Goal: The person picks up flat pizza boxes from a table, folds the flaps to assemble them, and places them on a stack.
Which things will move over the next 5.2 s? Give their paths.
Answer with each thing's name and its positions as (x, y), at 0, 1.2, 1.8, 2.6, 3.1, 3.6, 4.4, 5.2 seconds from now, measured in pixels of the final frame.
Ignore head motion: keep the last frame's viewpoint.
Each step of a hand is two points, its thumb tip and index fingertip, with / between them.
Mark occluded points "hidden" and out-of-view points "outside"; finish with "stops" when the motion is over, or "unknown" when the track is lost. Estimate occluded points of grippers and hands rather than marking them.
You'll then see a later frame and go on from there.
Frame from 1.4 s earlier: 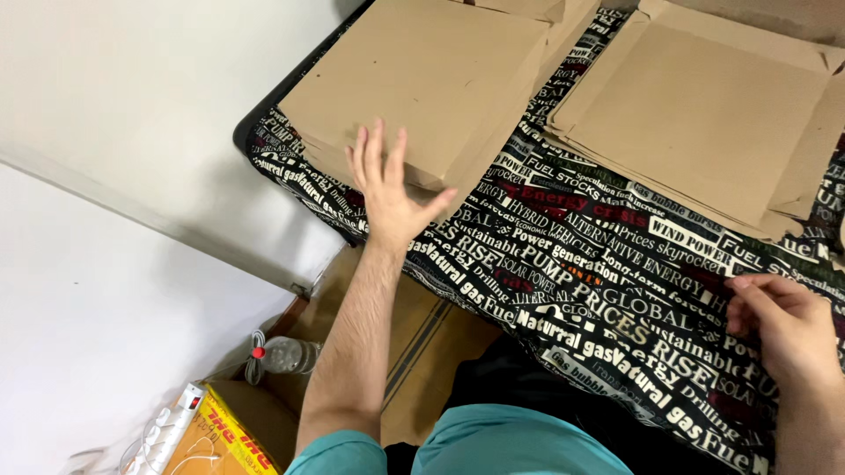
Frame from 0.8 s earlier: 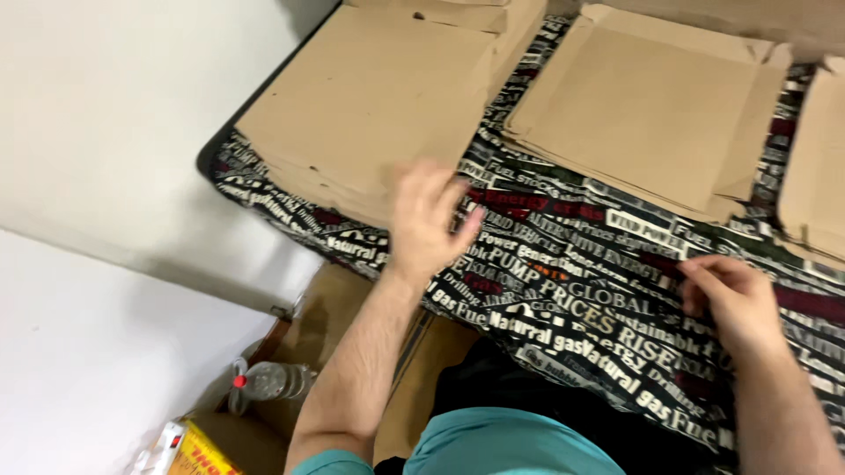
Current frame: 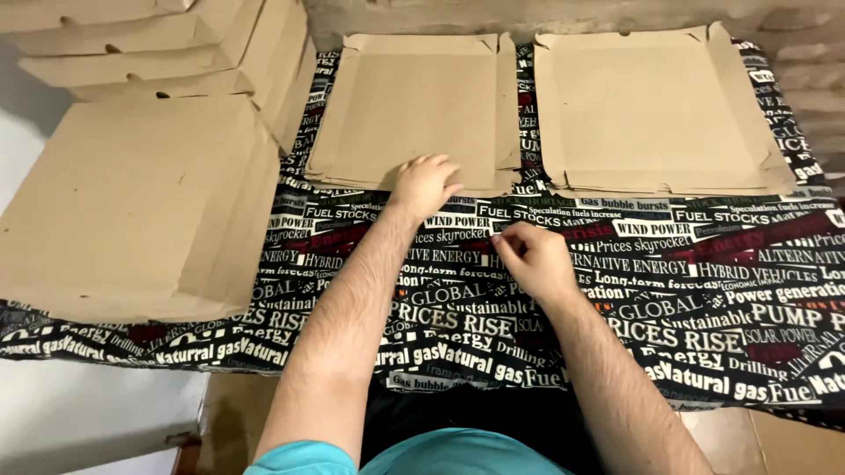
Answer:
brown cardboard pizza box base: (417, 112) (417, 108) (489, 176) (486, 163) (503, 160) (507, 159) (516, 153) (518, 157)
left hand: (459, 188)/(461, 170) (450, 165)/(459, 161) (430, 250)/(421, 235) (439, 256)/(437, 249) (443, 241)/(441, 238) (445, 233)/(439, 224) (442, 225)/(440, 225) (452, 230)/(448, 215)
right hand: (498, 243)/(498, 238) (507, 225)/(505, 221) (538, 221)/(544, 215) (516, 232)/(540, 220) (509, 229)/(538, 223) (509, 228)/(538, 222) (509, 226)/(538, 221) (504, 223)/(518, 220)

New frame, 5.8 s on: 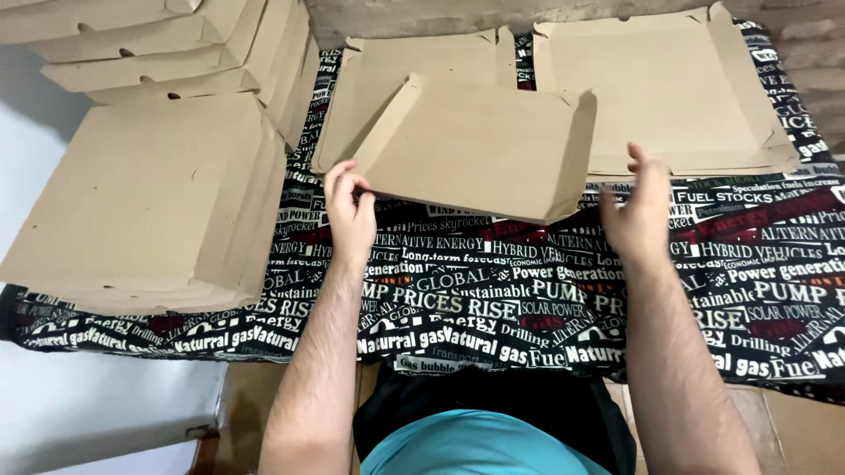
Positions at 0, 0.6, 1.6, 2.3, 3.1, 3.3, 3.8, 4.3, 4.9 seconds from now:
brown cardboard pizza box base: (475, 150) (528, 162) (531, 154) (519, 154) (479, 177) (489, 189) (560, 152) stops
left hand: (366, 195)/(365, 192) (423, 212)/(422, 189) (468, 237)/(456, 239) (473, 231)/(466, 227) (367, 200)/(363, 207) (344, 221)/(349, 205) (463, 240)/(455, 213) (459, 219)/(452, 218) (485, 224)/(479, 210)
right hand: (606, 186)/(633, 144) (572, 203)/(544, 183) (534, 209)/(516, 190) (515, 220)/(513, 203) (568, 190)/(569, 165) (553, 207)/(553, 212) (546, 202)/(518, 190) (538, 202)/(520, 191) (535, 204)/(517, 193)

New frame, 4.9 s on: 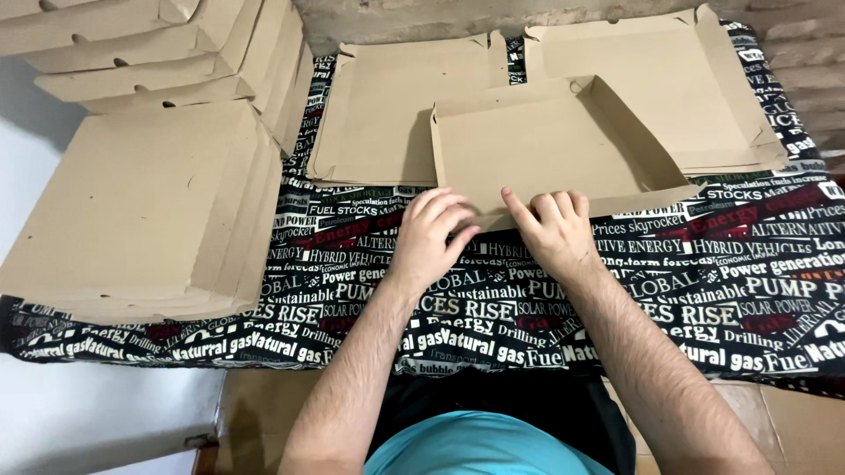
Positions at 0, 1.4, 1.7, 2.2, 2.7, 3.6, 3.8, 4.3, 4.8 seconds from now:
brown cardboard pizza box base: (552, 154) (511, 168) (505, 162) (505, 158) (518, 155) (398, 134) (394, 130) (388, 129) (387, 129)
left hand: (480, 226)/(473, 213) (398, 221)/(389, 182) (443, 254)/(432, 243) (452, 243)/(445, 243) (452, 240)/(446, 232) (330, 209)/(327, 180) (345, 217)/(329, 171) (359, 204)/(357, 199) (360, 210)/(358, 187)
right hand: (529, 206)/(510, 195) (539, 201)/(526, 204) (531, 205)/(509, 192) (529, 204)/(504, 193) (535, 203)/(503, 197) (530, 202)/(537, 177) (529, 207)/(534, 184) (571, 186)/(578, 167) (568, 179)/(566, 164)

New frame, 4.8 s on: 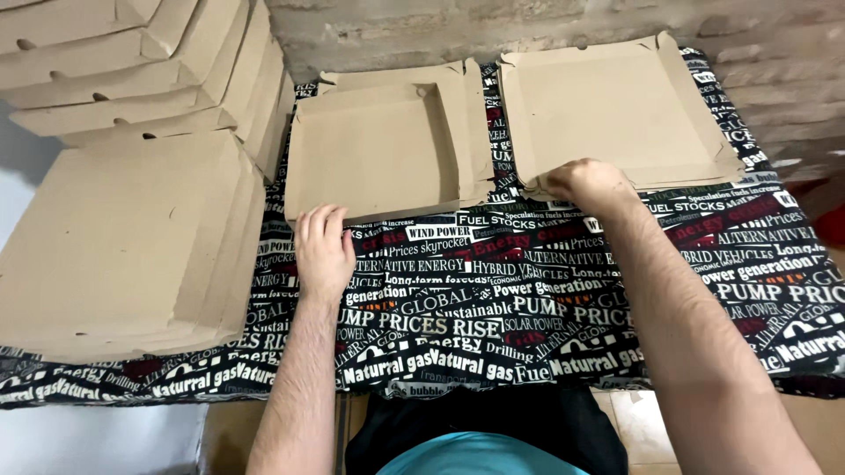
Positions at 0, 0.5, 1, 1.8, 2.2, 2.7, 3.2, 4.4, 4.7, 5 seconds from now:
brown cardboard pizza box lid: (613, 116) (607, 110) (600, 171) (624, 181) (622, 179) (624, 178) (624, 176) (623, 172) (636, 162) (660, 207)
left hand: (347, 232)/(345, 210) (377, 237)/(374, 221) (538, 236)/(532, 227) (526, 241)/(527, 239) (531, 239)/(526, 231) (536, 239)/(536, 235) (536, 237)/(529, 238) (537, 233)/(531, 230) (506, 222)/(501, 219) (495, 227)/(496, 221)
right hand: (549, 196)/(546, 181) (571, 158)/(572, 158) (565, 234)/(564, 227) (615, 240)/(658, 222) (619, 244)/(641, 214) (610, 237)/(630, 212) (608, 235)/(628, 210) (602, 234)/(627, 211) (687, 205)/(838, 194) (744, 195)/(800, 194)

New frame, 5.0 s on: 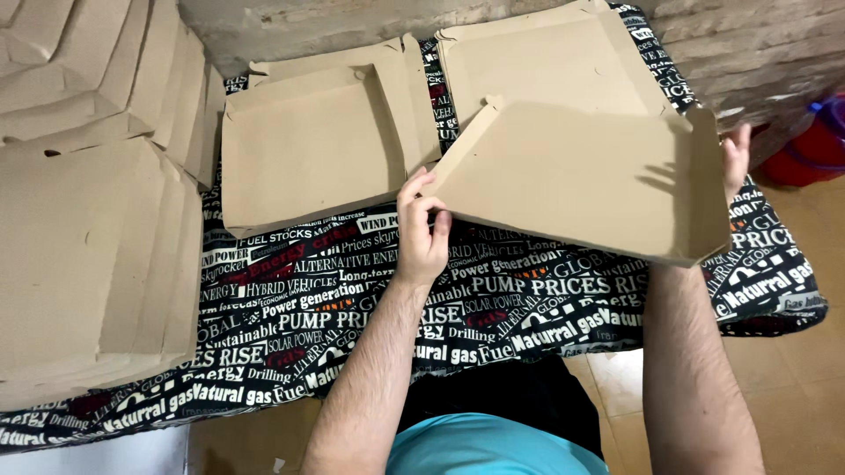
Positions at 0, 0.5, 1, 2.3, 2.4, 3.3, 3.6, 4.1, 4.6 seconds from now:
brown cardboard pizza box lid: (581, 178) (581, 157) (578, 151) (571, 148) (573, 146) (562, 117) (578, 157) (577, 158) (575, 150)
left hand: (441, 211)/(443, 205) (462, 224)/(453, 171) (483, 223)/(473, 201) (496, 225)/(487, 205) (495, 219)/(485, 211) (432, 199)/(430, 196) (437, 205)/(438, 204) (450, 206)/(415, 159) (475, 220)/(466, 222)
right hand: (678, 152)/(726, 147) (630, 192)/(603, 174) (594, 196)/(581, 176) (574, 207)/(567, 184) (571, 205)/(576, 184) (627, 174)/(713, 137) (647, 155)/(695, 129) (608, 197)/(589, 188) (577, 196)/(570, 181)

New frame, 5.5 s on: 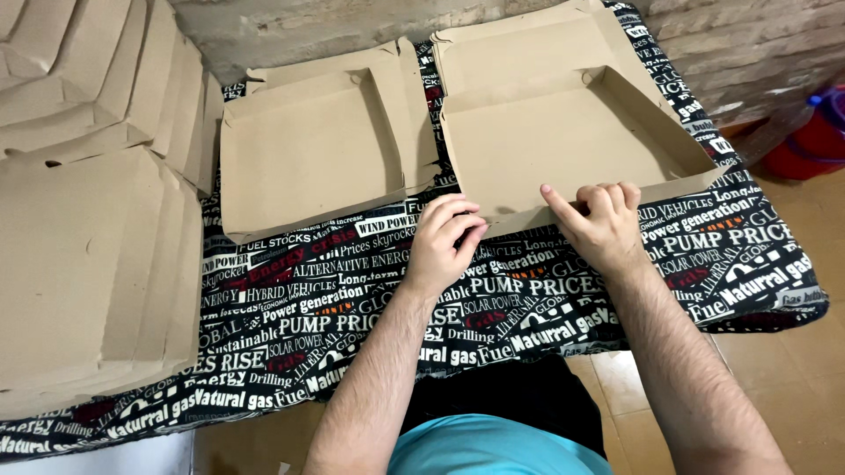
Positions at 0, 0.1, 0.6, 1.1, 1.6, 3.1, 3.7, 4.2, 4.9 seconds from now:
brown cardboard pizza box lid: (565, 149) (565, 150) (560, 146) (549, 130) (548, 174) (562, 152) (551, 183) (560, 187) (536, 141)
left hand: (485, 222)/(482, 222) (485, 223)/(481, 222) (487, 218)/(473, 215) (436, 200)/(422, 204) (409, 209)/(375, 163) (467, 217)/(458, 200) (452, 210)/(451, 192) (467, 237)/(472, 225) (411, 196)/(402, 161)
right hand: (569, 201)/(549, 190) (568, 201)/(548, 190) (548, 207)/(540, 205) (604, 173)/(628, 170) (623, 193)/(633, 175) (580, 198)/(572, 197) (561, 222)/(558, 225) (709, 139)/(689, 147) (652, 117)/(624, 125)

